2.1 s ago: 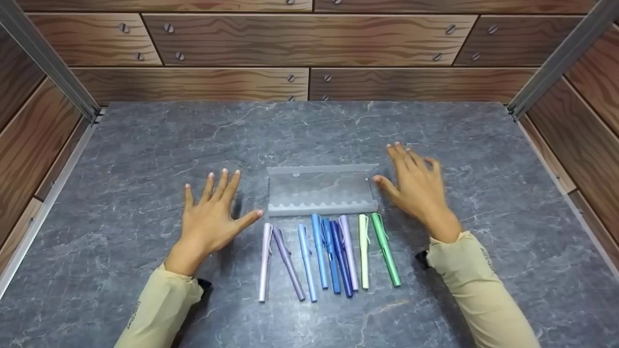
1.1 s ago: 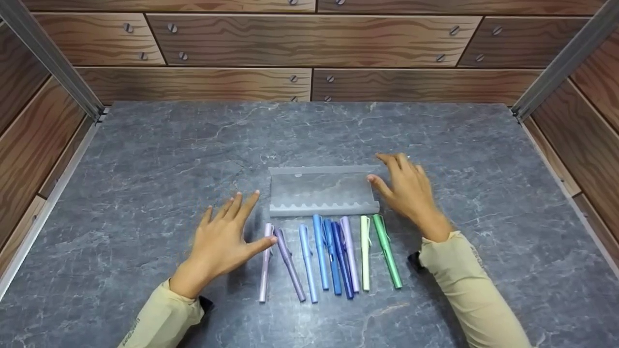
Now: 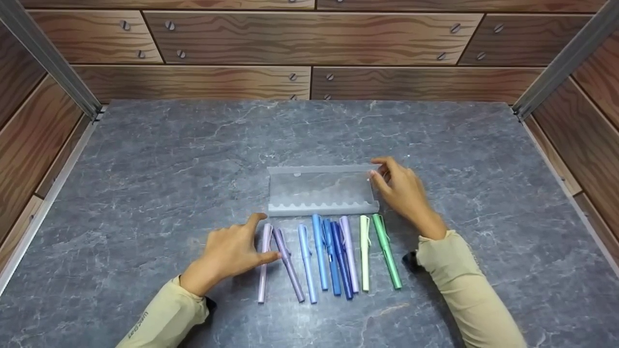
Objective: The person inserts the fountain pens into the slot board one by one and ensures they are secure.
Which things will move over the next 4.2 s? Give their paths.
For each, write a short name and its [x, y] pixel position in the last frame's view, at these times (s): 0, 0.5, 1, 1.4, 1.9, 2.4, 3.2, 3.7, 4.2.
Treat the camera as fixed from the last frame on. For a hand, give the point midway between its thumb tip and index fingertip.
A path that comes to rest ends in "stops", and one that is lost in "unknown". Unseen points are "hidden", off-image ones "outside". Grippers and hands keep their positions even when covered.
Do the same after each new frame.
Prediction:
light lilac fountain pen: [264, 264] [264, 264] [263, 265] [262, 263] [263, 250] [267, 232] [271, 204] [273, 190] [273, 181]
left hand: [283, 238] [283, 241] [282, 244] [278, 242] [278, 228] [280, 213] [280, 189] [281, 179] [281, 171]

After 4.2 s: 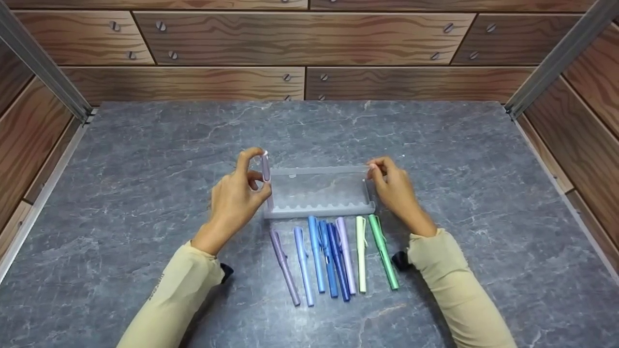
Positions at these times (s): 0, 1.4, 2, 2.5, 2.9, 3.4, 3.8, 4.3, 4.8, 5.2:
left hand: [276, 173] [280, 172] [275, 172] [276, 191] [285, 212] [292, 232] [294, 241] [291, 245] stops

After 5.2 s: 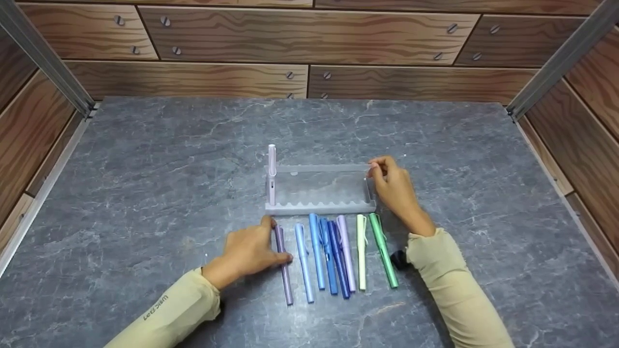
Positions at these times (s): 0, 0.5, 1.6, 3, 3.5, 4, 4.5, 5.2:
dark purple fountain pen: [284, 265] [276, 264] [277, 239] [285, 195] [285, 186] stops
left hand: [293, 245] [291, 245] [293, 218] [295, 187] [294, 179] stops

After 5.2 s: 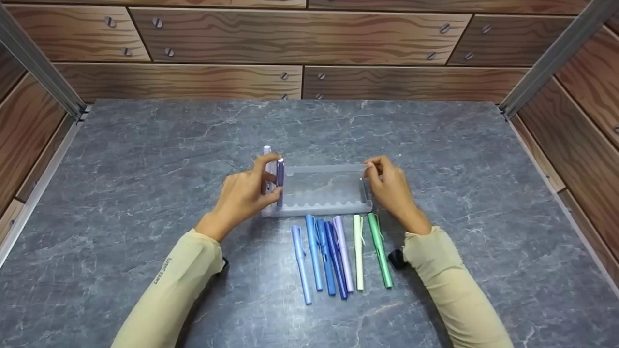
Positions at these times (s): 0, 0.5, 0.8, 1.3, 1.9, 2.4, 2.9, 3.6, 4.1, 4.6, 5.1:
left hand: [290, 178] [291, 177] [291, 176] [292, 173] [291, 172] [303, 199] [312, 221] [315, 237] [314, 242] stops

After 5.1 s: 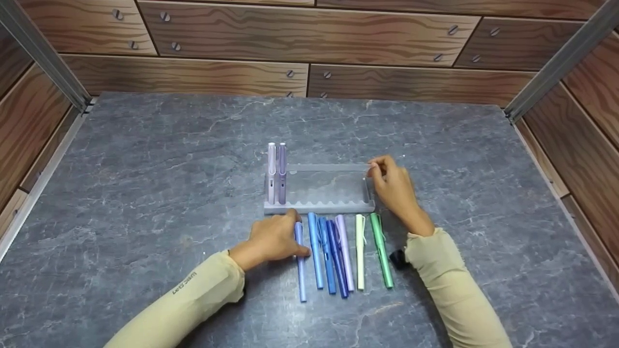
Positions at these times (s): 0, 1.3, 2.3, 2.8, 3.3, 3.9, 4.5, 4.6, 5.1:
light blue fountain pen: [301, 262] [300, 259] [299, 230] [298, 205] [292, 184] stops
left hand: [315, 241] [317, 237] [314, 209] [312, 189] [304, 171] [305, 168] [306, 170] [306, 171] [307, 176]

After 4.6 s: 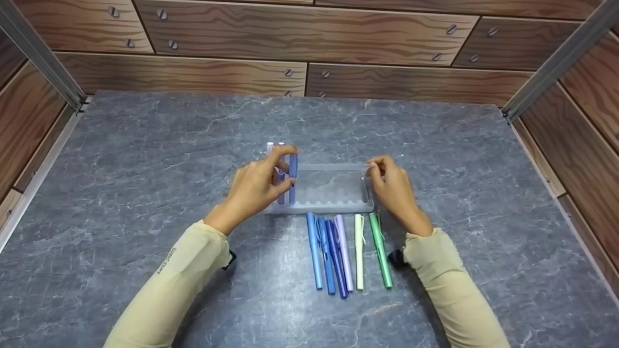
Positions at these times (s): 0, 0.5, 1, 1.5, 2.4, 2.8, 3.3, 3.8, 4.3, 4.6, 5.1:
left hand: [305, 171] [306, 175] [306, 175] [306, 172] [309, 170] [315, 188] [323, 210] [328, 224] [327, 232] stops

